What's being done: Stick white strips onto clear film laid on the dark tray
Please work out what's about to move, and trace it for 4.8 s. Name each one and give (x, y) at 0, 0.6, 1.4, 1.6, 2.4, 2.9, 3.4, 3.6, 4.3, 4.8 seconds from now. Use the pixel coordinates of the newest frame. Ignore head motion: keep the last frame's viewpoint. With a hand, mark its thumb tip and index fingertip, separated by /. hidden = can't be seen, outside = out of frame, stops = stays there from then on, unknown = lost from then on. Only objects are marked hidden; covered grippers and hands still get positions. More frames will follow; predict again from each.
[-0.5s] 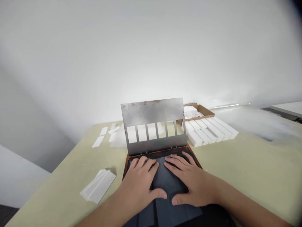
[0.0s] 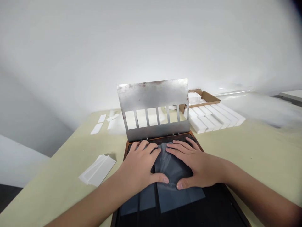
clear film strip: (165, 177) (160, 173) (159, 171) (160, 171) (161, 174) (161, 170) stops
clear film strip: (176, 173) (175, 170) (176, 170) (176, 170) (176, 170) (176, 167) (175, 169) (176, 169) (176, 180) (177, 177)
clear film strip: (189, 175) (190, 171) (191, 169) (190, 169) (190, 169) (190, 166) (189, 162) (189, 165) (196, 171) (193, 168)
left hand: (170, 181)/(161, 152) (167, 175)/(161, 149) (166, 179)/(161, 147) (164, 170)/(163, 145) (174, 192)/(177, 157) (175, 206)/(183, 173) (174, 225)/(182, 181) outside/(184, 177) outside/(183, 184) (176, 209)/(184, 177)
right hand: (178, 191)/(165, 149) (182, 190)/(167, 149) (182, 169)/(172, 143) (184, 170)/(172, 142) (185, 174)/(173, 143) (186, 176)/(174, 142) (193, 182)/(175, 143) (192, 181)/(174, 146) (189, 172)/(175, 144) (182, 148)/(177, 146)

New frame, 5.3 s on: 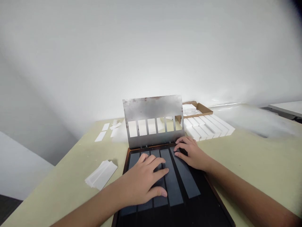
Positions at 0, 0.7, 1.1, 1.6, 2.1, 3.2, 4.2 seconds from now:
hinged slotted metal stencil: (154, 122) (154, 122) (154, 122) (154, 122) (154, 122) (157, 178) (168, 184)
left hand: (168, 195)/(170, 173) (167, 189)/(169, 169) (161, 170)/(158, 160) (159, 170)/(157, 159) (134, 191)/(144, 172) outside (107, 173)/(105, 164)
right hand: (177, 153)/(176, 152) (178, 153)/(177, 152) (179, 150)/(177, 148) (181, 146)/(178, 146) (181, 144)/(178, 143) (191, 196)/(169, 190) unknown

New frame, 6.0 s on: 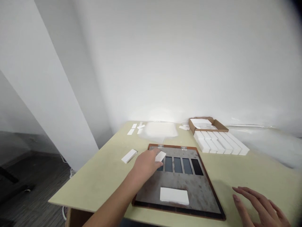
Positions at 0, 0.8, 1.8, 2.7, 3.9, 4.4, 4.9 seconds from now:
white strip: hidden hidden (171, 164) (179, 169) (178, 168) (176, 166) (176, 164)
white strip: (160, 157) (174, 158) (184, 170) (187, 163) hidden (185, 163) (185, 163)
left hand: (159, 161)/(157, 155) (178, 164)/(172, 156) (168, 171)/(172, 154) (166, 177)/(177, 157) (159, 176)/(166, 156) (156, 168)/(164, 153) (157, 166)/(165, 155)

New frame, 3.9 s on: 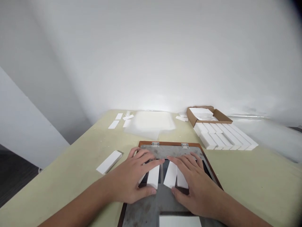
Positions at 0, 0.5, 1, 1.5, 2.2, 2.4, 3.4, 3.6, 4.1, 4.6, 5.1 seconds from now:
white strip: (142, 178) (142, 174) (143, 173) (144, 166) (145, 166) (145, 166) (144, 165) hidden hidden hidden hidden
white strip: (153, 177) (154, 172) (156, 171) stops
white strip: (182, 177) (178, 174) (178, 171) (177, 170) (185, 174) (183, 174) (181, 170) stops
left hand: (155, 193)/(165, 163) (151, 181)/(162, 158) (153, 178)/(163, 161) (160, 190)/(170, 188) (161, 191)/(172, 185) (158, 190)/(172, 182) (157, 191)/(169, 182) (157, 191)/(170, 182) (158, 188)/(167, 183) stops
right hand: (178, 189)/(168, 161) (178, 186)/(166, 163) (183, 187)/(172, 159) (182, 184)/(172, 158) (189, 187)/(175, 159) (187, 187)/(173, 160) (185, 185)/(177, 155) (194, 189)/(183, 156) (200, 187)/(190, 161) (200, 186)/(189, 162) (188, 189)/(179, 170)

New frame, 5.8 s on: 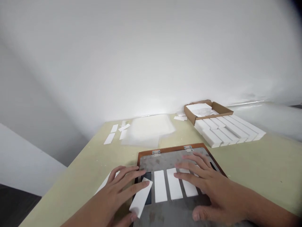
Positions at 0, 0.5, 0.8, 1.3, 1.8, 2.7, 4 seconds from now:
white strip: (141, 197) (142, 199) (145, 192) (145, 189) (146, 189) (145, 188) (145, 181)
left hand: (129, 205)/(147, 183) (136, 210)/(152, 186) (143, 203)/(151, 177) (140, 196)/(148, 175) (137, 194)/(147, 177) (141, 198)/(153, 190) (222, 213)/(218, 174)
right hand: (197, 222)/(176, 177) outside/(177, 182) (202, 223)/(181, 175) (200, 216)/(182, 175) (200, 214)/(183, 174) (196, 180)/(185, 162) (204, 156)/(190, 150)

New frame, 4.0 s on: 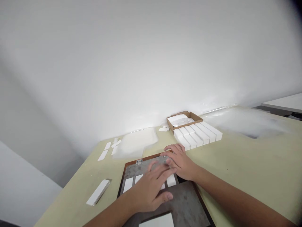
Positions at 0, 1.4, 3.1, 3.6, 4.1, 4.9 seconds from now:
hinged slotted metal stencil: (156, 192) (158, 186) (150, 134) stops
white strip: (128, 185) (128, 185) hidden hidden (131, 197) (126, 195)
left hand: (172, 196)/(175, 170) (145, 226)/(138, 224) unknown
right hand: (166, 159)/(161, 156) (172, 208)/(165, 215) unknown

